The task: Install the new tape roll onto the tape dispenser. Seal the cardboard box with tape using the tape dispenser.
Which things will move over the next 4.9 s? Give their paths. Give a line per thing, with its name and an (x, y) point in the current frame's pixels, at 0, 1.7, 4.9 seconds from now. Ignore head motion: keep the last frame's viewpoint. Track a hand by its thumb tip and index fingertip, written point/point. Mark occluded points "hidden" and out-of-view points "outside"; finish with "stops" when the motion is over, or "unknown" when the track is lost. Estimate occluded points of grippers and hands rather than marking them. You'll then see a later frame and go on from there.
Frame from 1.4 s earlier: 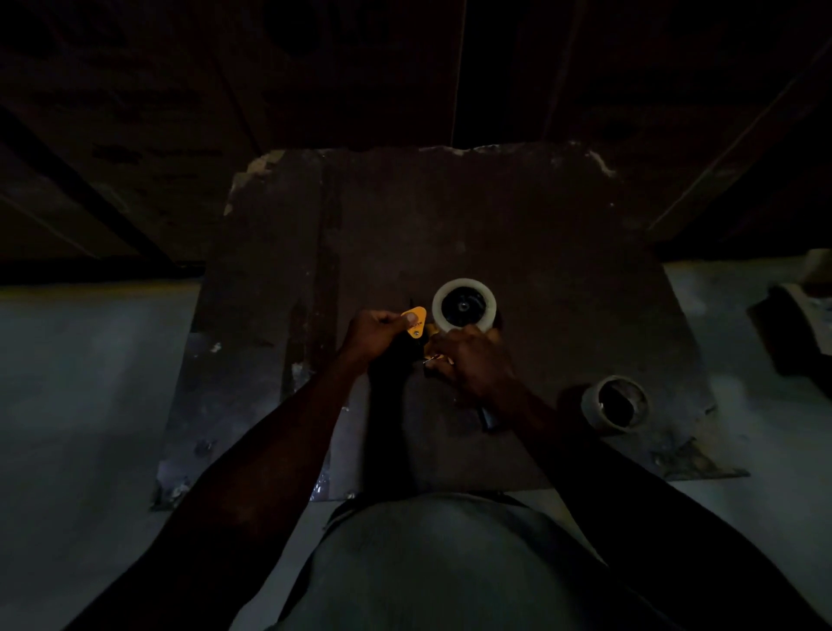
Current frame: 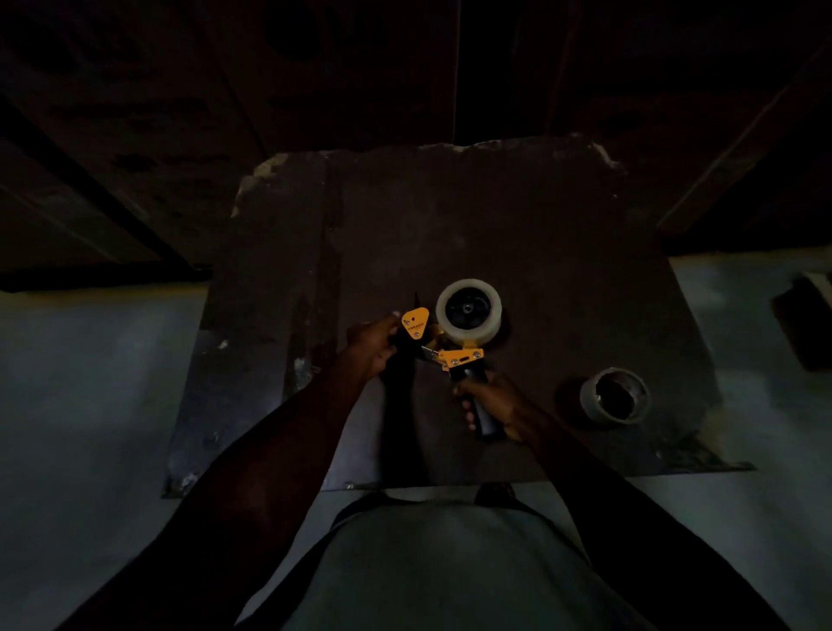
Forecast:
yellow and black tape dispenser with clear tape roll: (460, 345) (486, 369) (526, 546)
left hand: (399, 314)/(397, 320) (455, 320)/(454, 299) (495, 497)/(515, 451)
right hand: (459, 389)/(458, 395) (479, 412)/(499, 417) (515, 597)/(511, 595)

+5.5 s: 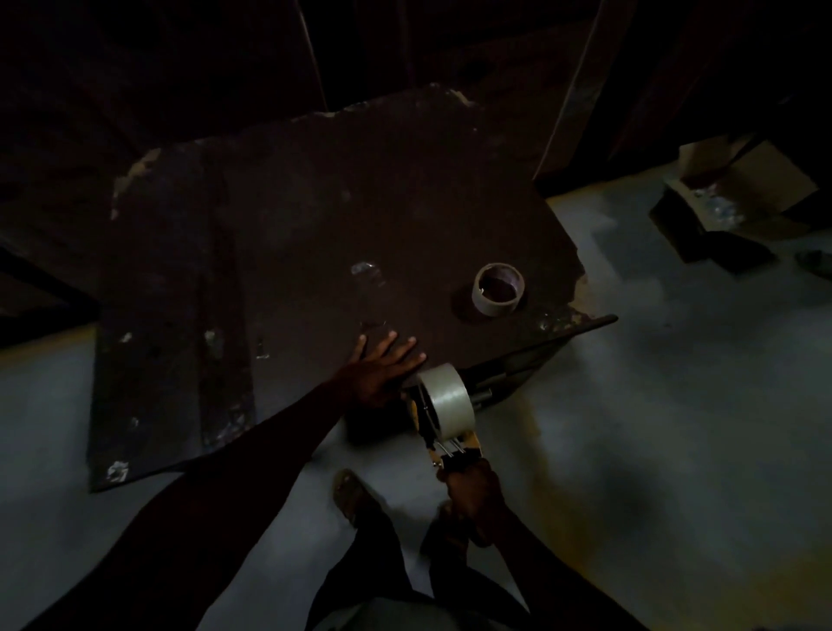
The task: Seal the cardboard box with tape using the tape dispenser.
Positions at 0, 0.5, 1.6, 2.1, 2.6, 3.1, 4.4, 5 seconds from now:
yellow and black tape dispenser with clear tape roll: (449, 427) (470, 440) (369, 215) (335, 150) (349, 121) (346, 114) (330, 103) (329, 109)
left hand: (410, 392)/(422, 353) (407, 395)/(423, 352) (299, 235)/(298, 195) (273, 165)/(254, 123) (270, 141)/(269, 138) (253, 124)/(248, 117) (248, 79)/(251, 61) (241, 83)/(255, 63)
right hand: (435, 474)/(442, 467) (461, 497)/(467, 487) (348, 266)/(366, 276) (318, 192)/(341, 203) (342, 168)/(360, 176) (344, 160)/(357, 164) (348, 149)/(353, 147) (347, 160)/(359, 163)

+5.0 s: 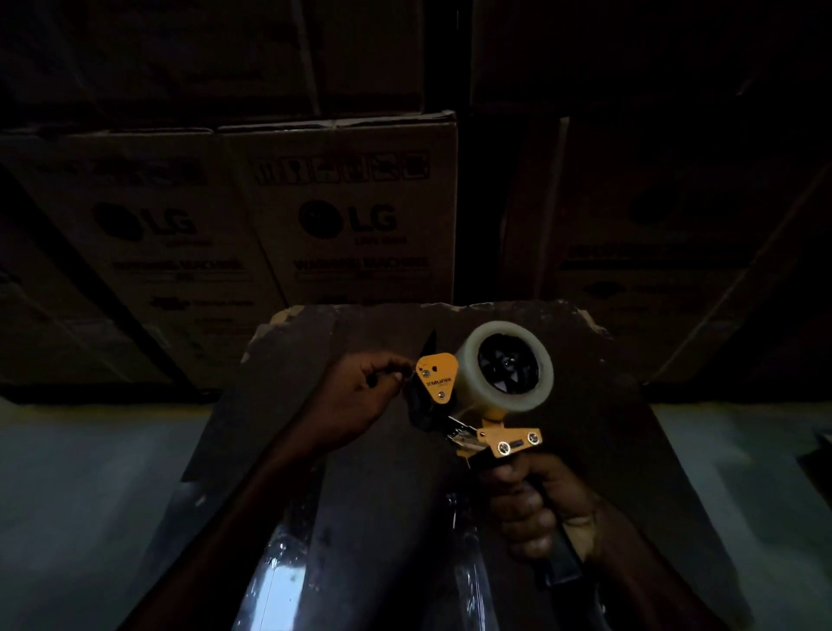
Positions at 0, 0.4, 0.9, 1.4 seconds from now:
yellow and black tape dispenser with clear tape roll: (485, 416) (488, 415) (487, 414) (467, 412)
left hand: (404, 368)/(426, 362) (399, 372)/(421, 353) (379, 380)/(391, 355) (385, 405)/(393, 387)
right hand: (490, 474)/(502, 477) (489, 475)/(502, 474) (482, 461)/(499, 467) (453, 444)/(467, 450)

